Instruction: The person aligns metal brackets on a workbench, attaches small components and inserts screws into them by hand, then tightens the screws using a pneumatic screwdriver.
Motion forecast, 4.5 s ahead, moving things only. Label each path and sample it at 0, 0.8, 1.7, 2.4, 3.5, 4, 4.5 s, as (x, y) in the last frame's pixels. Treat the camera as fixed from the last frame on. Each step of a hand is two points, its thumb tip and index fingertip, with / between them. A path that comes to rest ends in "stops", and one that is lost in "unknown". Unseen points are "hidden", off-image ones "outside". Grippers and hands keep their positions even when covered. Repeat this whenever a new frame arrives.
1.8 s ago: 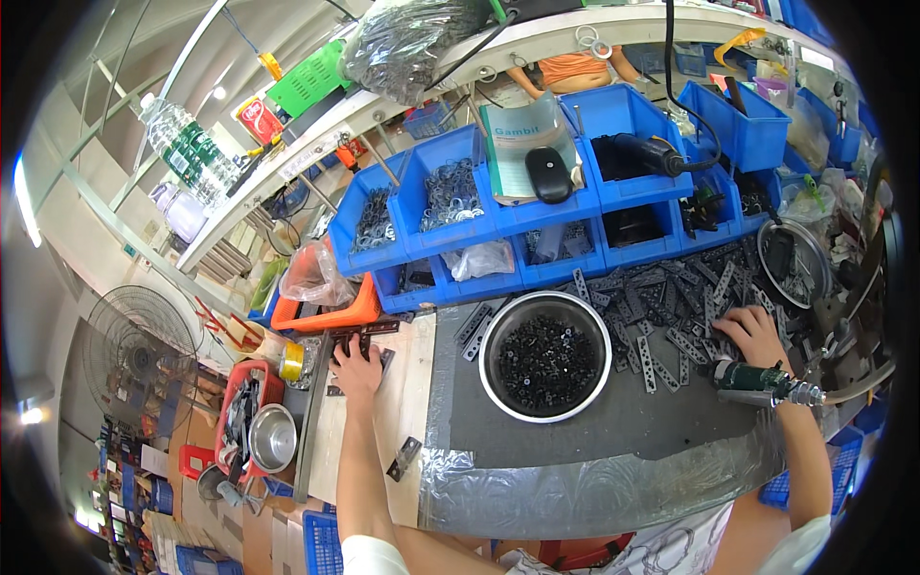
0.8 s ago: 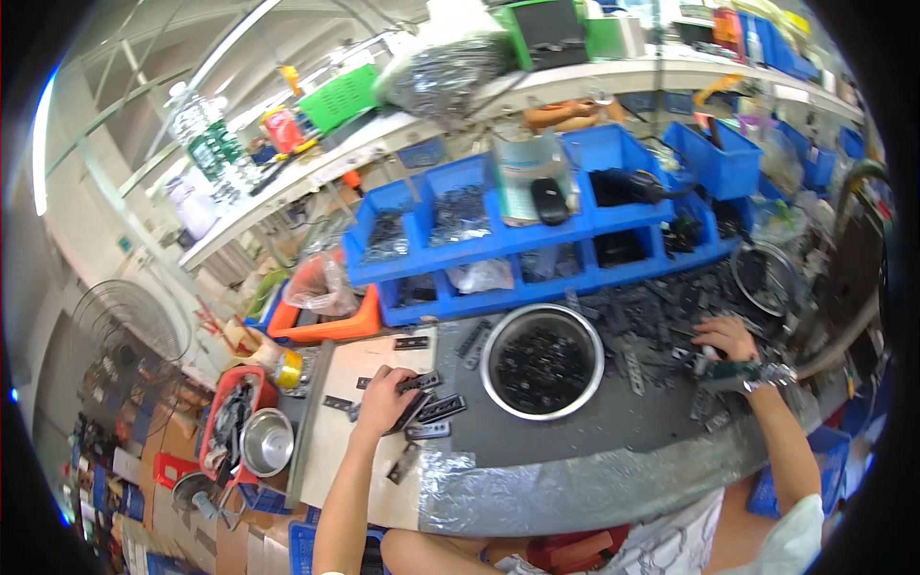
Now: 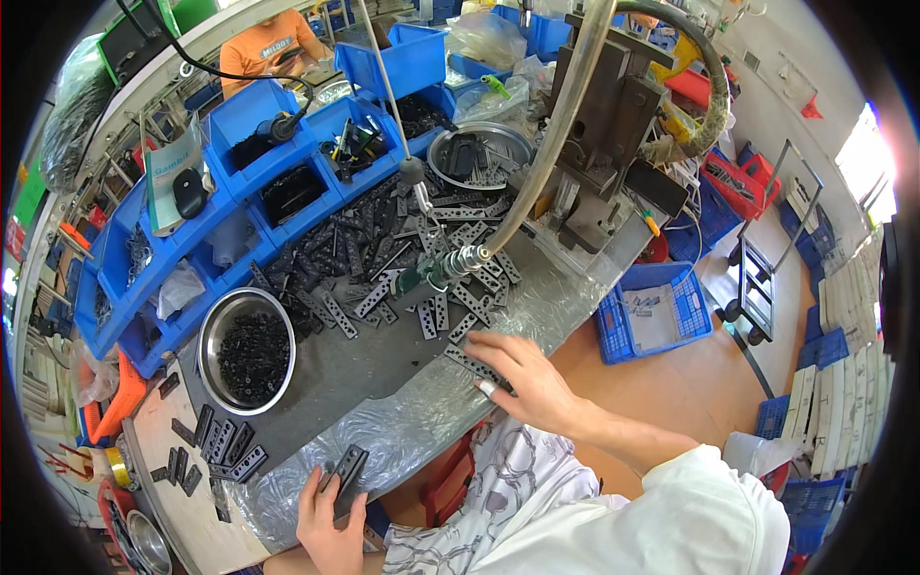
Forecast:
black metal bracket: (345, 479) (412, 455) hidden hidden hidden hidden hidden
flat perforated metal plate: (471, 365) (426, 452) hidden hidden hidden hidden hidden
left hand: (347, 499)/(335, 485) (426, 464)/(405, 451) unknown
right hand: (485, 387)/(467, 360) (443, 459)/(440, 442) (429, 309)/(446, 294) (431, 288)/(443, 279) (432, 266)/(440, 257) (388, 396)/(391, 384) (365, 450)/(365, 431)

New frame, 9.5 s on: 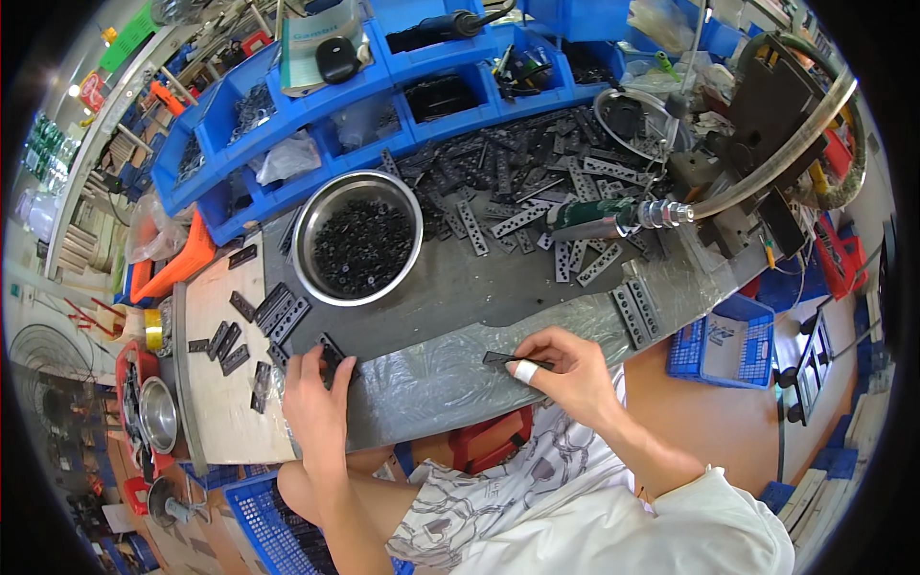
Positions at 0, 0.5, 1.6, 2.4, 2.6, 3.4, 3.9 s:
black metal bracket: (332, 356) (401, 364) (602, 313) (613, 317) stops
black metal bracket: hidden hidden hidden (332, 369) (528, 392) (511, 420) (529, 417)
flat perforated metal plate: hidden hidden hidden (574, 370) (526, 405) (502, 430) (522, 423)
left hand: (339, 361)/(318, 354) (402, 392)/(389, 380) (598, 380)/(599, 346) (344, 358)/(341, 338) (521, 412)/(497, 387) (470, 423)/(463, 413) (492, 421)/(484, 406)
right hand: (513, 367)/(515, 354) (515, 373)/(518, 362) (654, 237)/(658, 220) (582, 373)/(582, 355) (554, 400)/(552, 381) (729, 333)/(719, 134) (770, 331)/(747, 115)

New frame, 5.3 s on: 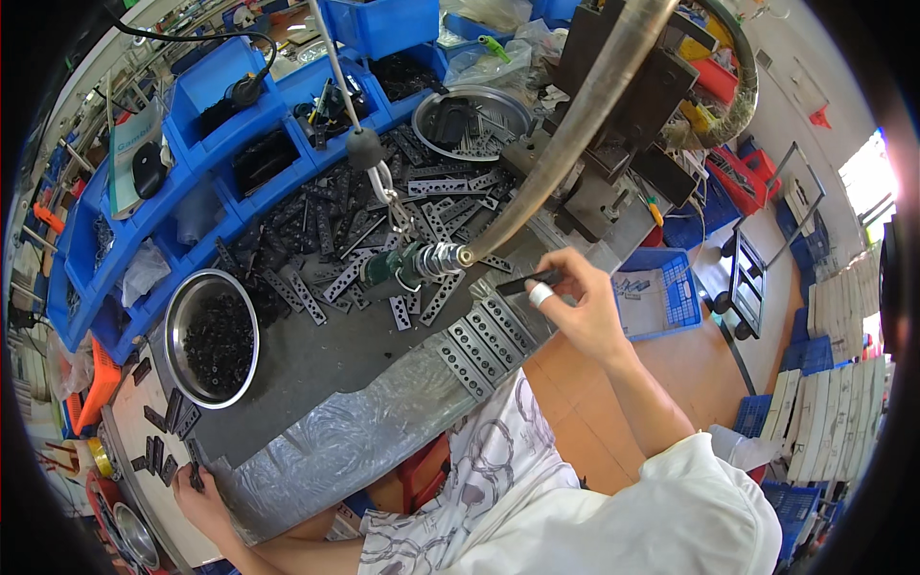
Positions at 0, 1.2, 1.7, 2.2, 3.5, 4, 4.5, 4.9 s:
black metal bracket: (197, 471) (334, 425) (404, 430) (436, 388) stops
black metal bracket: (194, 491) (194, 491) (194, 491) (194, 491) (194, 491) (165, 498) (358, 474) (406, 415)
flat perforated metal plate: (528, 282) (430, 408) (425, 430) hidden hidden hidden hidden hidden
flat perforated metal plate: hidden hidden hidden hidden (467, 399) (462, 410) (391, 456) hidden
left hand: (200, 471)/(187, 466) (356, 436)/(336, 426) (422, 443)/(397, 423) (476, 435)/(460, 416) (173, 486)/(164, 479) (178, 483)/(172, 479) (386, 476)/(359, 457) (427, 449)/(417, 430)
right hand: (531, 289)/(537, 269) (435, 426)/(420, 403) (439, 440)/(437, 419) (505, 262)/(508, 235) (475, 405)/(481, 384) (464, 425)/(468, 403) (411, 463)/(410, 445) (460, 378)/(452, 354)

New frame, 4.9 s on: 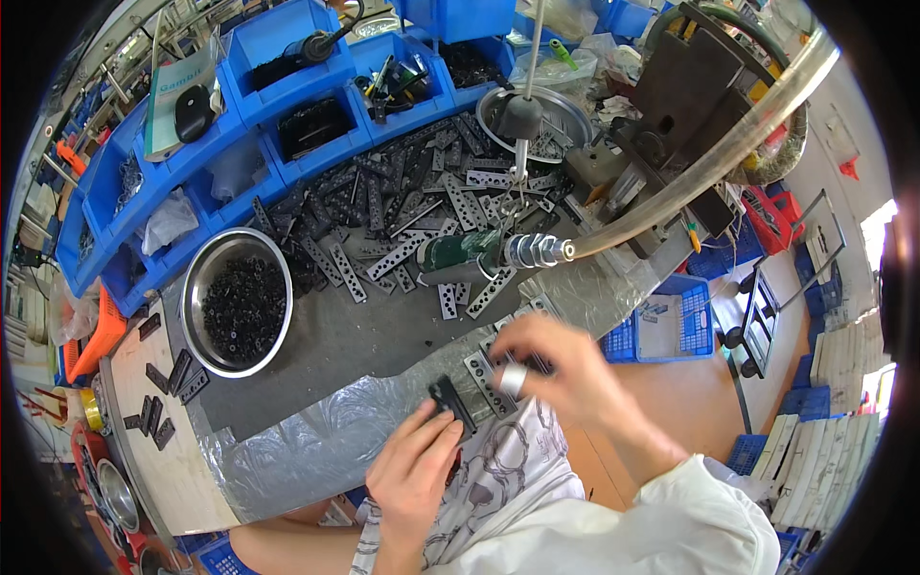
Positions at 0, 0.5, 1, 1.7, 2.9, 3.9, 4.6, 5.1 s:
black metal bracket: (193, 385) (193, 385) (211, 399) (452, 443) (443, 406) stops
black metal bracket: (178, 371) (178, 371) (178, 371) (178, 371) (330, 445) (422, 417) stops
black metal bracket: hidden hidden hidden hidden hidden hidden (177, 335) (383, 467)
flat perforated metal plate: hidden hidden (500, 397) (471, 430) hidden hidden hidden hidden
flat perforated metal plate: hidden hidden hidden hidden hidden hidden (584, 298) (409, 470)
left hand: (454, 442)/(449, 422) (282, 412)/(276, 402) (221, 413)/(204, 396) (438, 459)/(426, 445) (334, 449)/(316, 437) (358, 443)/(352, 436) (175, 330)/(167, 322) (376, 478)/(353, 464)
right hand: (503, 374)/(498, 348) (532, 276)/(531, 259) (515, 397)/(511, 374) (483, 432)/(473, 400) (488, 418)/(484, 388) (555, 239)/(549, 220) (587, 307)/(574, 292) (432, 476)/(430, 462)

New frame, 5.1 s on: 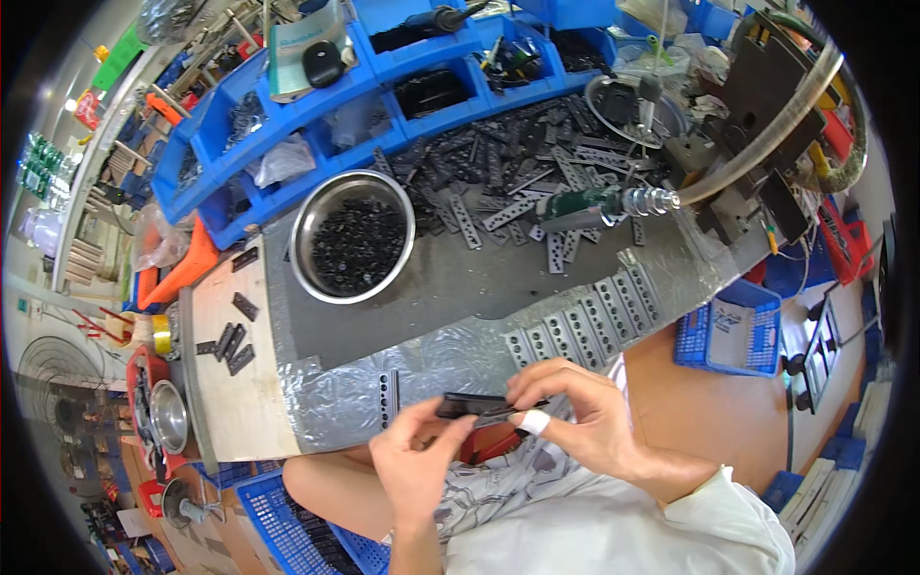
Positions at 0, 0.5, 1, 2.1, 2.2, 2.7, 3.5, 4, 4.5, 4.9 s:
black metal bracket: (471, 407) (502, 392) (498, 368) stops
black metal bracket: (388, 400) (388, 400) (388, 400) (512, 409) (527, 404) (469, 379) (477, 369) stops
black metal bracket: (244, 306) (244, 306) (244, 306) (244, 306) (244, 306) (244, 306) (235, 303) (489, 394) (474, 403) (466, 377)
flat perforated metal plate: hidden hidden hidden hidden hidden hidden (681, 240) (519, 391) hidden hidden
left hand: (459, 420)/(439, 404) (494, 424)/(490, 406) (509, 417)/(507, 394) (516, 421)/(506, 400) (511, 417)/(509, 399) (502, 439)/(490, 406) (240, 309)/(229, 314) (490, 419)/(460, 388) (469, 429)/(460, 414) (485, 423)/(475, 406)
right hand: (520, 418)/(521, 402) (578, 359)/(573, 329) (645, 225)/(651, 213) (543, 418)/(540, 393) (542, 419)/(540, 392) (623, 202)/(627, 188) (684, 225)/(671, 223) (527, 397)/(531, 378) (553, 363)/(551, 327) (606, 195)/(609, 182)

